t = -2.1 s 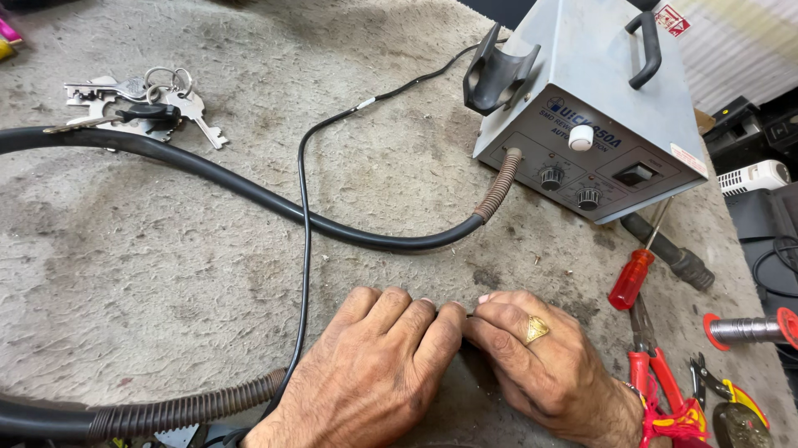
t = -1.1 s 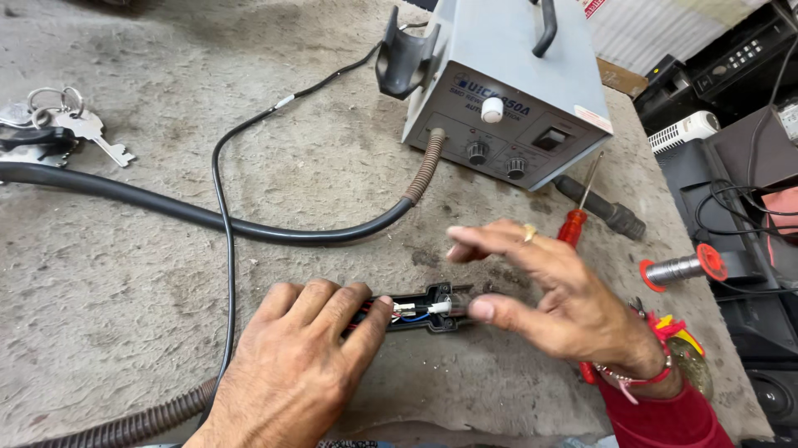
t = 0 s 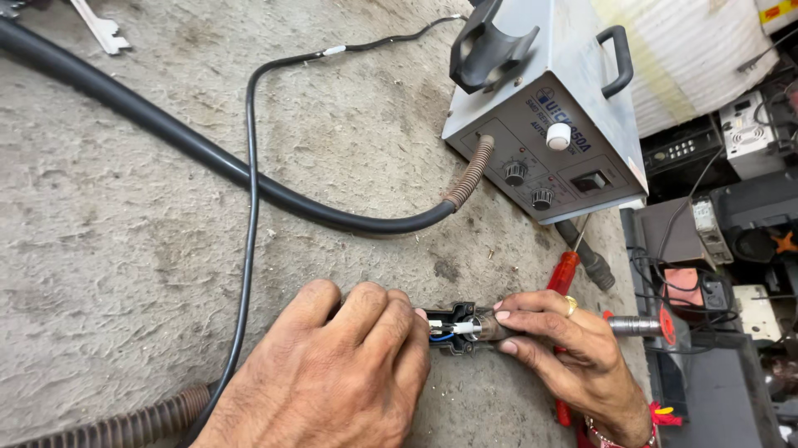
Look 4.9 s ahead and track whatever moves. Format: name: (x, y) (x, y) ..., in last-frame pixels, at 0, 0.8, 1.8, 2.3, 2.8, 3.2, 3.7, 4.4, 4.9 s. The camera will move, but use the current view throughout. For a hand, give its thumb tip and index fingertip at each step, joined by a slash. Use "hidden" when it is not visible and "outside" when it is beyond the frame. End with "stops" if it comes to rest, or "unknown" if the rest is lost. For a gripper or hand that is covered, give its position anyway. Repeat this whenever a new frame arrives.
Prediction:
hot air gun handpiece with hose: (449, 329) (454, 335) (459, 333) stops
left hand: (401, 372)/(404, 323) (416, 383)/(387, 360) (406, 388)/(382, 365) (408, 391)/(386, 363) (410, 394)/(384, 368) (418, 386)/(388, 367) stops

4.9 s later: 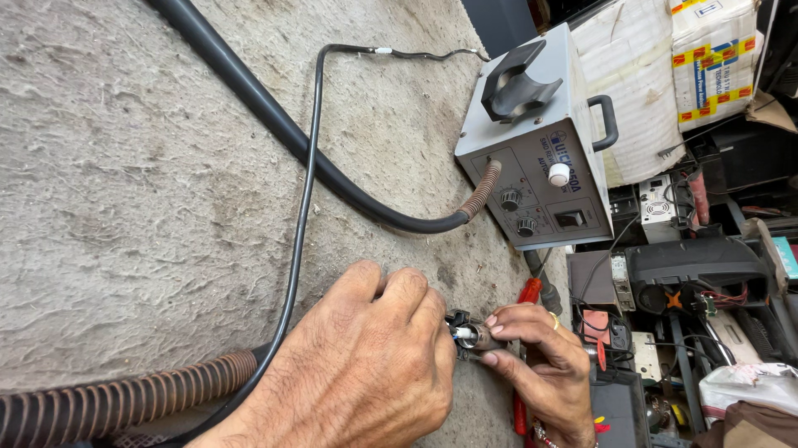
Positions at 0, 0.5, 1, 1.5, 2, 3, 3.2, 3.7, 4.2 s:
hot air gun handpiece with hose: (461, 335) (462, 334) (446, 335) (440, 330) (455, 336) (468, 347) (469, 348) (470, 355) (475, 352)
black plastic handle cover half: (545, 284) (545, 284) (545, 284) (545, 284) (535, 291) (653, 369) (609, 342) (541, 325) (583, 298)
left hand: (434, 370)/(404, 354) (430, 374)/(401, 354) (397, 365)/(419, 314) (370, 344)/(409, 300) (385, 346)/(422, 306) (425, 367)/(444, 322) (423, 364)/(441, 324) (413, 363)/(428, 328) (409, 361)/(423, 333)
right hand: (482, 359)/(494, 334) (480, 361)/(490, 334) (484, 373)/(492, 335) (599, 318)/(612, 293) (539, 321)/(556, 291) (611, 415)/(595, 344) (566, 393)/(552, 325) (512, 380)/(506, 325) (562, 363)/(547, 316)

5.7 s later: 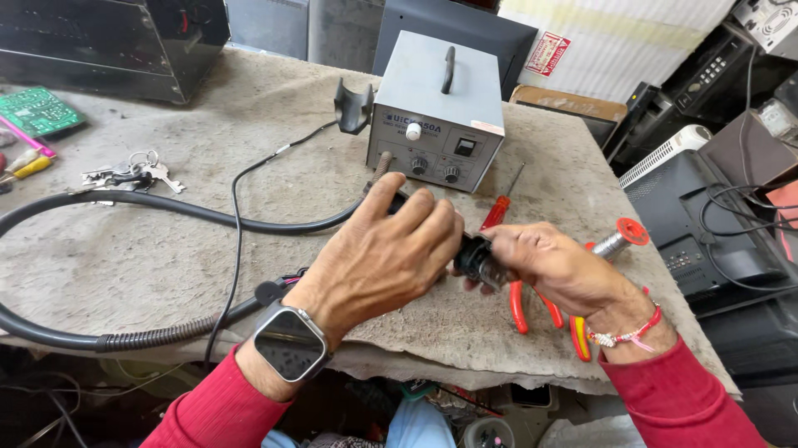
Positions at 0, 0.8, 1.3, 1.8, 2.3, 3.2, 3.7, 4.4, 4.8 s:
hot air gun handpiece with hose: (459, 261) (373, 276) (350, 274) (356, 274) (351, 278) (376, 274) (379, 271) (391, 272) (389, 275)
black plastic handle cover half: (436, 230) (372, 258) (342, 269) (348, 269) (342, 273) (369, 271) (371, 269) (383, 269) (380, 272)
left hand: (439, 247)/(448, 216) (250, 267)/(245, 240) (302, 306)/(284, 255) (292, 295)/(297, 250) (287, 297)/(305, 270) (355, 294)/(342, 260) (371, 292)/(356, 249) (354, 296)/(368, 251) (382, 294)/(370, 257)
right hand: (505, 242)/(473, 260) (414, 282)/(397, 244) (393, 291)/(379, 254) (395, 292)/(381, 256) (391, 298)/(369, 253) (396, 303)/(382, 247) (411, 290)/(396, 246) (410, 297)/(397, 254) (415, 299)/(403, 249)

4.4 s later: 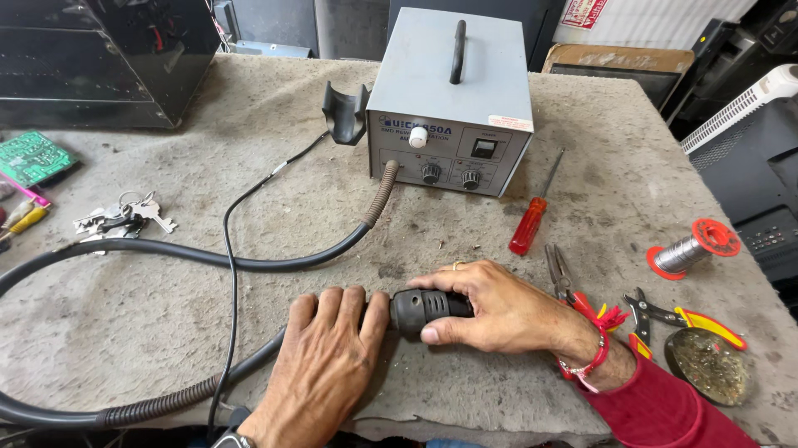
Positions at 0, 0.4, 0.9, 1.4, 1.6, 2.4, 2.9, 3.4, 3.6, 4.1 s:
hot air gun handpiece with hose: (404, 312) (402, 316) (408, 314) (427, 311) (430, 313) (415, 315) (416, 321) (413, 318) (407, 315) (416, 315)
black plastic handle cover half: (394, 310) (391, 313) (401, 311) (420, 309) (424, 311) (406, 313) (407, 319) (403, 316) (398, 314) (407, 314)
left hand: (365, 344)/(375, 289) (396, 339)/(380, 293) (418, 342)/(390, 273) (419, 341)/(410, 268) (417, 345)/(408, 298) (423, 335)/(398, 302) (414, 338)/(398, 304) (405, 330)/(387, 300) (408, 323)/(382, 298) (412, 328)/(390, 292)
right hand: (427, 346)/(409, 287) (434, 343)/(415, 284) (435, 341)/(422, 285) (430, 337)/(439, 278) (438, 340)/(444, 282) (456, 336)/(446, 297) (450, 348)/(452, 316) (443, 342)/(447, 305) (451, 348)/(447, 301) (451, 362)/(445, 282)

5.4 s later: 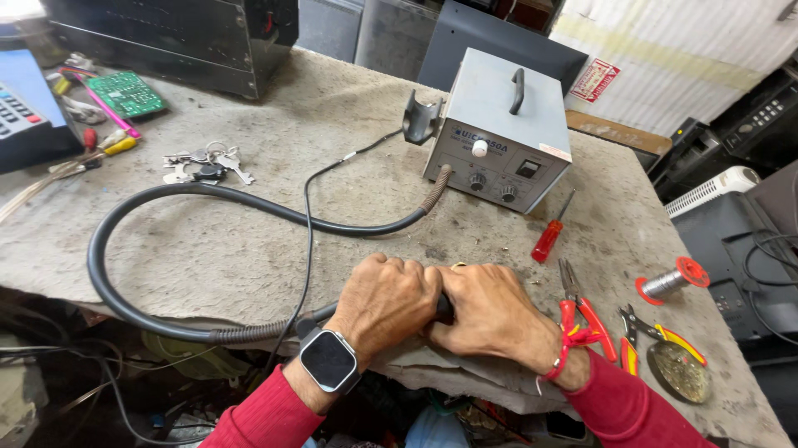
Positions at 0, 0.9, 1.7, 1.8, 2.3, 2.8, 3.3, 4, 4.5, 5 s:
hot air gun handpiece with hose: (443, 306) (441, 312) (440, 310) (434, 312) (440, 313) (432, 310) (430, 313) (434, 312) (421, 308) (428, 305)
black plastic handle cover half: (443, 304) (440, 308) (440, 307) (434, 310) (440, 311) (432, 307) (430, 310) (435, 309) (421, 306) (429, 303)
left hand: (428, 285)/(414, 289) (388, 330)/(387, 314) (391, 328)/(390, 305) (389, 329)/(387, 308) (407, 359)/(371, 324) (394, 322)/(375, 314) (386, 310)/(378, 304) (396, 308)/(380, 305) (385, 311)/(369, 303) (405, 322)/(424, 279)
right hand: (429, 326)/(445, 296) (431, 338)/(472, 314) (426, 332)/(473, 303) (426, 333)/(470, 302) (427, 340)/(469, 312) (421, 332)/(470, 310) (425, 332)/(460, 309) (423, 340)/(464, 306) (415, 335)/(455, 302) (413, 346)/(457, 300)

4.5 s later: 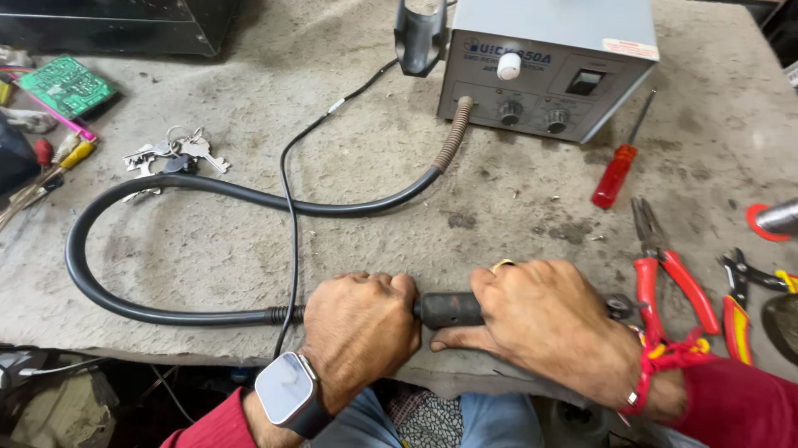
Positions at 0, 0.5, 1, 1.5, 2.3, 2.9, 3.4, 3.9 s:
hot air gun handpiece with hose: (450, 310) (457, 313) (495, 316) (502, 321) (523, 318) stops
black plastic handle cover half: (450, 307) (457, 310) (492, 313) (487, 320) (515, 314) (516, 310) stops
red-handled screwdriver: (616, 171) (616, 171) (616, 171) (616, 171) (616, 171) (616, 171) (616, 171) (601, 190)
left hand: (408, 315)/(389, 307) (428, 340)/(448, 281) (463, 331)/(462, 302) (445, 325)/(453, 295) (510, 339)/(504, 284) (511, 333)/(503, 281) (505, 336)/(513, 268) (508, 335)/(528, 272)
right hand: (444, 348)/(493, 298) (441, 367)/(494, 298) (527, 371)/(497, 300) (552, 342)/(528, 293) (512, 198)/(521, 196) (538, 311)/(538, 294) (586, 225)/(578, 208) (621, 182)/(602, 163)

